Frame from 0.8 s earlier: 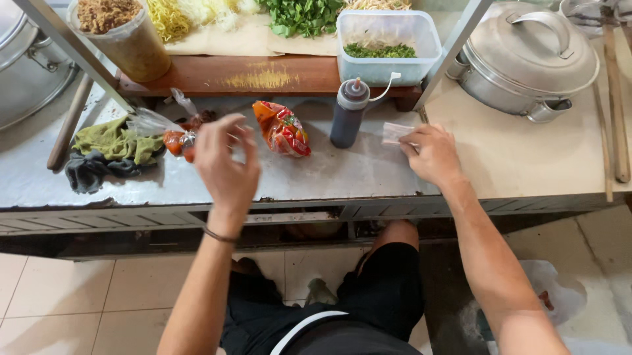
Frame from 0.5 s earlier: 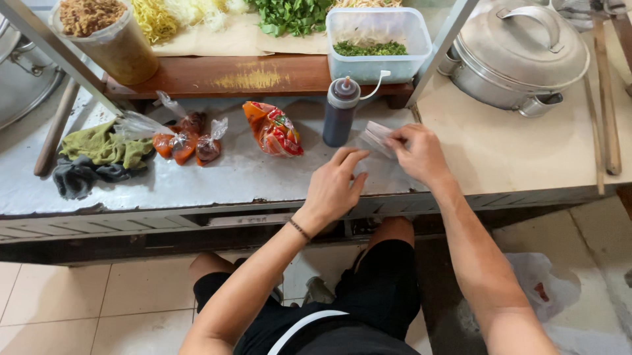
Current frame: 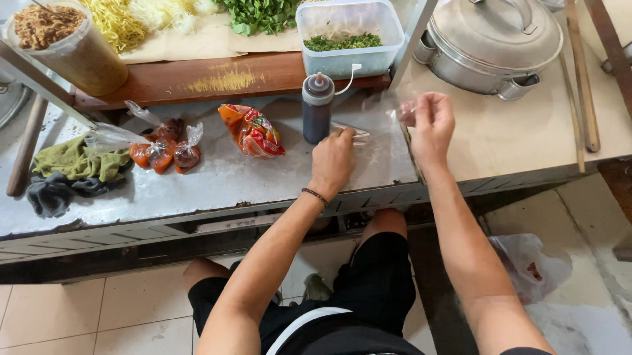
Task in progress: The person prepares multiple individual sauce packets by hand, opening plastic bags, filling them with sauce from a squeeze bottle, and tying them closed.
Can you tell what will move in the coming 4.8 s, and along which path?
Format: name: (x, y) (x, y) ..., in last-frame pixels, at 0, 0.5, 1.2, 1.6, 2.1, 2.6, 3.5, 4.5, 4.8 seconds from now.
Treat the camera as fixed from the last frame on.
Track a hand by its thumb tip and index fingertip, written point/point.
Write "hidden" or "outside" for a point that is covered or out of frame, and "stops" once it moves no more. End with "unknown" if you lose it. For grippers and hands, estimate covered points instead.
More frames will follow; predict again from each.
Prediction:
small clear plastic bag: (392, 108) (367, 121) (319, 166) (303, 163) (293, 156) (291, 155) (281, 170) (266, 171) (234, 177)
left hand: (349, 143)/(353, 137) (380, 149)/(352, 129) (307, 154)/(309, 171) (301, 166)/(300, 161) (286, 153)/(285, 155) (286, 161)/(273, 150) (273, 174)/(269, 169) (262, 176)/(260, 170) (223, 177)/(222, 174)
right hand: (416, 101)/(414, 101) (401, 119)/(399, 120) (321, 149)/(328, 166) (302, 162)/(302, 153) (305, 149)/(303, 148) (298, 158)/(305, 155) (294, 164)/(286, 168) (274, 180)/(271, 169) (242, 134)/(245, 112)

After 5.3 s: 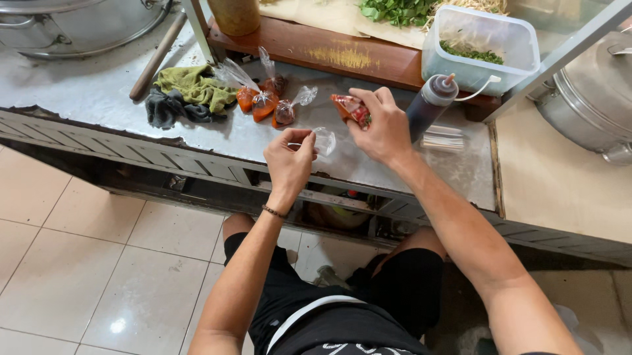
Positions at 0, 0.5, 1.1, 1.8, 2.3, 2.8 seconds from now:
small clear plastic bag: (322, 142) (343, 144) (336, 146) (327, 146) stops
red-orange printed sauce pouch: (353, 109) (374, 137) (371, 137) (354, 112) (345, 103) (345, 103)
squeeze bottle of dark sauce: (429, 106) (429, 106) (429, 106) (429, 106) (429, 106) (404, 112)
left hand: (312, 134)/(311, 133) (335, 134)/(334, 132) (328, 137)/(328, 135) (317, 136)/(317, 134) stops
right hand: (349, 124)/(350, 92) (374, 152)/(364, 130) (366, 152)/(360, 137) (350, 115)/(358, 100) (366, 112)/(381, 105) (387, 122)/(422, 94)

